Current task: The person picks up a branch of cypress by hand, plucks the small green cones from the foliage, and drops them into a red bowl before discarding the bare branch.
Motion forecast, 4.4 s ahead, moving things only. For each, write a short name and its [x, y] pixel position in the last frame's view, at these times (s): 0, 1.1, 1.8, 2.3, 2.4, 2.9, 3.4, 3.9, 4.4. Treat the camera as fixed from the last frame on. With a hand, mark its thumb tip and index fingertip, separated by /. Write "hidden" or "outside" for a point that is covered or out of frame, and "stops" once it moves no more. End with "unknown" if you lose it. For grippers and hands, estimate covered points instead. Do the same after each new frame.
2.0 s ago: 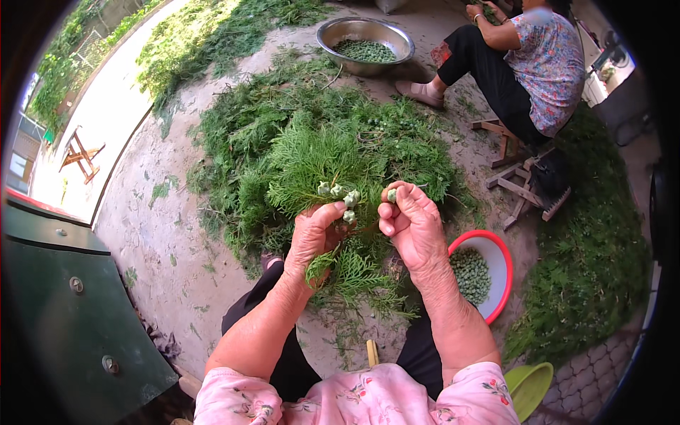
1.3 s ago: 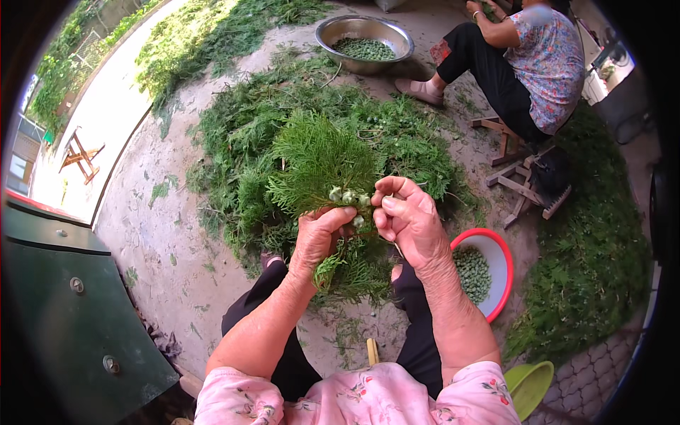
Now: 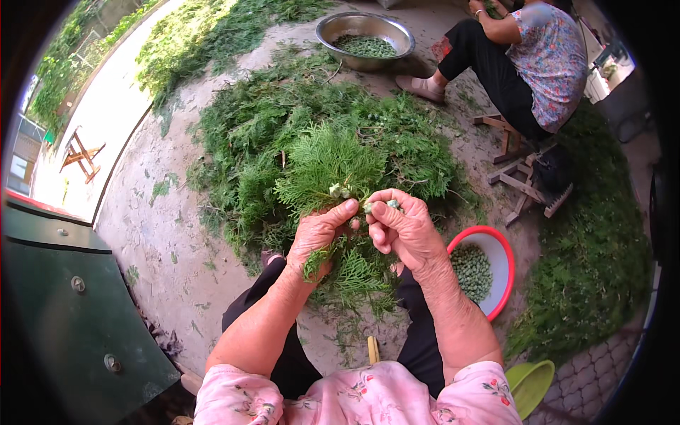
fan-shaped bright green cypress branch: [338, 204] [351, 200] [354, 199] [354, 206] [355, 200] [358, 205] [357, 204] [320, 177] [320, 199]
handful of small green cones: [392, 205] [391, 201] [390, 197] [384, 202] [392, 198] [428, 196] [444, 199] [455, 200] hidden
left hand: [352, 201]/[354, 203] [360, 208]/[364, 204] [369, 208]/[371, 205] [363, 208]/[366, 211] [359, 206]/[361, 205] [344, 212]/[353, 195] [350, 218]/[358, 201] [326, 181]/[329, 185] [282, 172]/[300, 172]
right hand: [378, 205]/[372, 202] [368, 202]/[369, 202] [371, 201]/[373, 195] [367, 203]/[377, 191] [373, 200]/[380, 193] [452, 180]/[430, 174] [368, 217]/[369, 204] [462, 192]/[455, 192] [498, 278]/[501, 275]

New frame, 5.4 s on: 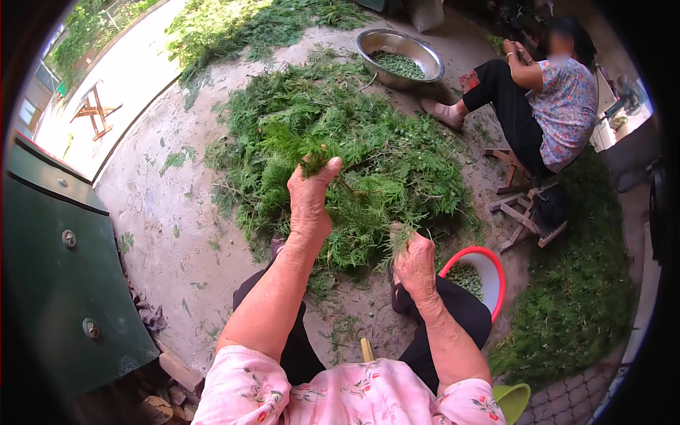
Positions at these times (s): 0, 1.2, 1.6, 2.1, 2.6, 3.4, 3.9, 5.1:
fan-shaped bright green cypress branch: [340, 194] [369, 319] [237, 48] hidden hidden hidden hidden hidden
sparse cypress branch with brown stem: hidden hidden hidden [352, 236] [352, 236] [348, 240] [365, 208] [384, 191]
left hand: [333, 159]/[326, 149] [247, 157]/[249, 152] [203, 163]/[202, 159] [226, 157]/[229, 152] [267, 155]/[268, 149] [302, 162]/[302, 156] [364, 191]/[363, 197] [379, 200]/[380, 201]
right hand: [395, 235]/[395, 228] [405, 297]/[407, 295] [339, 86]/[341, 79] [418, 220]/[414, 220] [410, 249]/[410, 244] [382, 226]/[382, 226] [372, 220]/[375, 220] [387, 214]/[389, 213]

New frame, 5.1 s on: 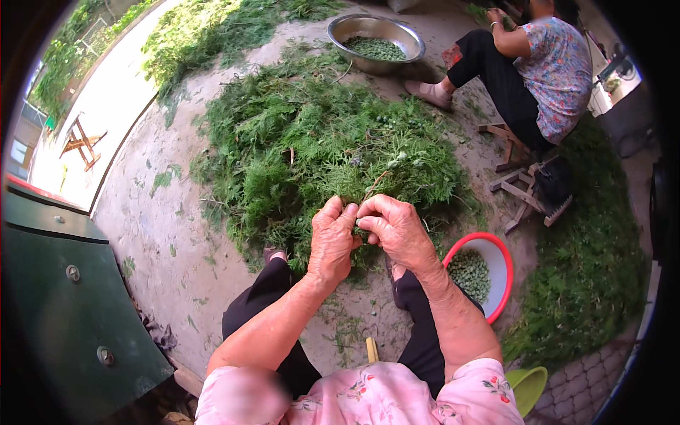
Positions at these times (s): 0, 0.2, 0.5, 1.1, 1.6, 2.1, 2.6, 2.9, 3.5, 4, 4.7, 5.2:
sparse cypress branch with brown stem: [359, 193] [365, 194] [363, 191] [394, 200] [398, 209] [399, 214] [388, 203] [385, 203] [375, 196] [381, 199] [360, 192] [359, 201]
left hand: [353, 204]/[355, 206] [358, 199]/[358, 204] [353, 193]/[350, 199] [372, 208]/[370, 215] [374, 212]/[367, 219] [372, 219]/[368, 227] [375, 213]/[371, 220] [373, 208]/[373, 215] [370, 200]/[372, 202] [379, 204]/[379, 207] [366, 203]/[366, 194] [371, 211]/[370, 192]
right hand: [362, 219]/[364, 219] [373, 213]/[371, 218] [419, 186]/[412, 185] [406, 201]/[393, 189] [421, 213]/[385, 188] [399, 214]/[388, 200] [396, 209]/[390, 199] [397, 212]/[390, 202] [408, 207]/[401, 190] [393, 216]/[390, 195] [433, 183]/[422, 182] [393, 205]/[392, 196]

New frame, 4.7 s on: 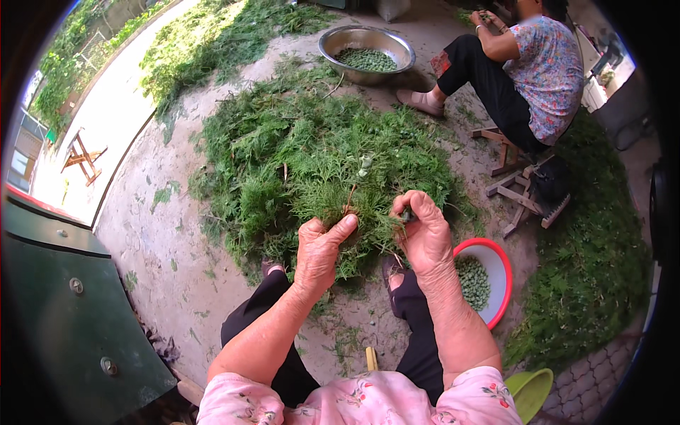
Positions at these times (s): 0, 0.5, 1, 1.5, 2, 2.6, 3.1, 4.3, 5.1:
sparse cypress branch with brown stem: [346, 207] [347, 216] [344, 221] [345, 225] [344, 226] [348, 231] [350, 232] [345, 227] [340, 222]
handful of small green cones: [407, 215] hidden hidden hidden [390, 219] [394, 218] hidden [416, 206] [405, 209]
left hand: [351, 218]/[352, 209] [357, 225]/[356, 206] [350, 218]/[350, 215] [357, 219]/[355, 222] [350, 217]/[348, 227] [364, 223]/[365, 222] [367, 225]/[368, 219] [355, 220]/[352, 221] [345, 209]/[345, 216]
right hand: [415, 195]/[405, 195] [378, 218]/[378, 210] [361, 230]/[359, 226] [369, 219]/[364, 204] [387, 208]/[381, 205] [370, 212]/[370, 213] [374, 212]/[368, 216] [391, 205]/[398, 199] [386, 210]/[385, 203]

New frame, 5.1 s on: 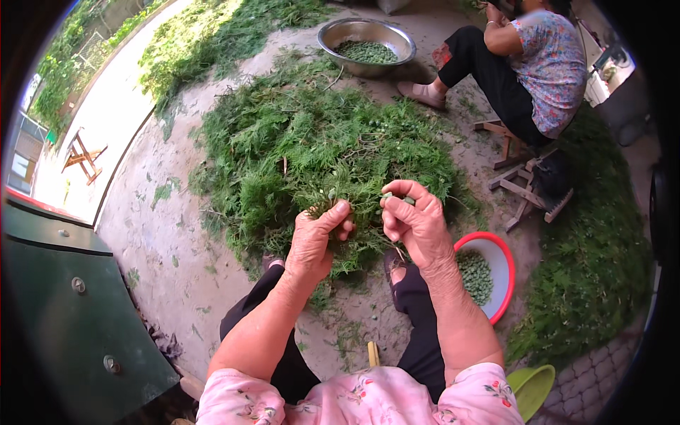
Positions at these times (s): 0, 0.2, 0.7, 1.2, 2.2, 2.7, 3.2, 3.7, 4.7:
sparse cypress branch with brown stem: [340, 216] [348, 217] [363, 217] [359, 217] [363, 229] [363, 233] [361, 230] [343, 231] [308, 230]
handful of small green cones: [407, 202] [424, 207] hidden hidden hidden hidden hidden [404, 215] [472, 222]
left hand: [345, 202]/[346, 210] [346, 201]/[353, 219] [362, 213]/[365, 224] [361, 217]/[364, 226] [367, 231]/[374, 242] [364, 236]/[372, 237] [360, 251]/[366, 231] [328, 204]/[337, 211] [270, 184]/[279, 184]
right hand: [387, 203]/[386, 196] [424, 181]/[415, 180] [388, 209]/[378, 202] [387, 205]/[395, 197] [372, 221]/[371, 219] [380, 215]/[371, 207] [369, 219]/[367, 214] [406, 188]/[396, 194] [483, 200]/[468, 204]

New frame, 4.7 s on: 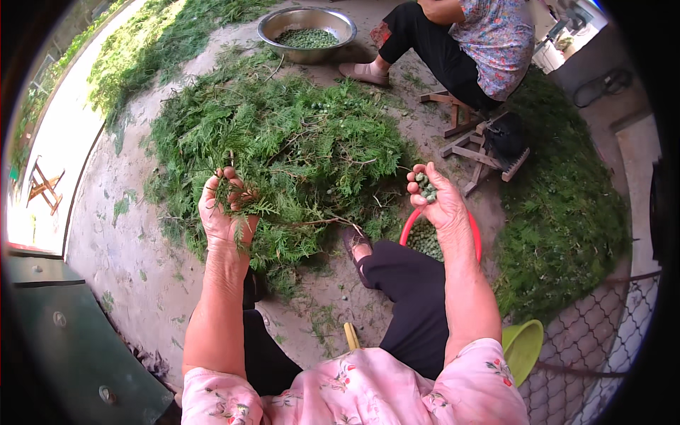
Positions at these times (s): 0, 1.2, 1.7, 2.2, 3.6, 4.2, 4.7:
sparse cypress branch with brown stem: [260, 212] [264, 207] [283, 207] [105, 136] hidden hidden hidden
small cypress sprig with cone cluster: hidden hidden hidden hidden [297, 240] [290, 168] [305, 158]
left hand: [218, 172]/[227, 171] [211, 170]/[223, 162] [172, 177]/[185, 173] [137, 204]/[143, 200] [123, 199]/[127, 191] [209, 182]/[212, 177] [283, 191]/[315, 227]
right hand: [435, 165]/[419, 170] [313, 230]/[306, 213] [334, 236]/[334, 236] [182, 177]/[182, 147] [302, 238]/[304, 225] [313, 149]/[306, 141] [340, 150]/[333, 131]

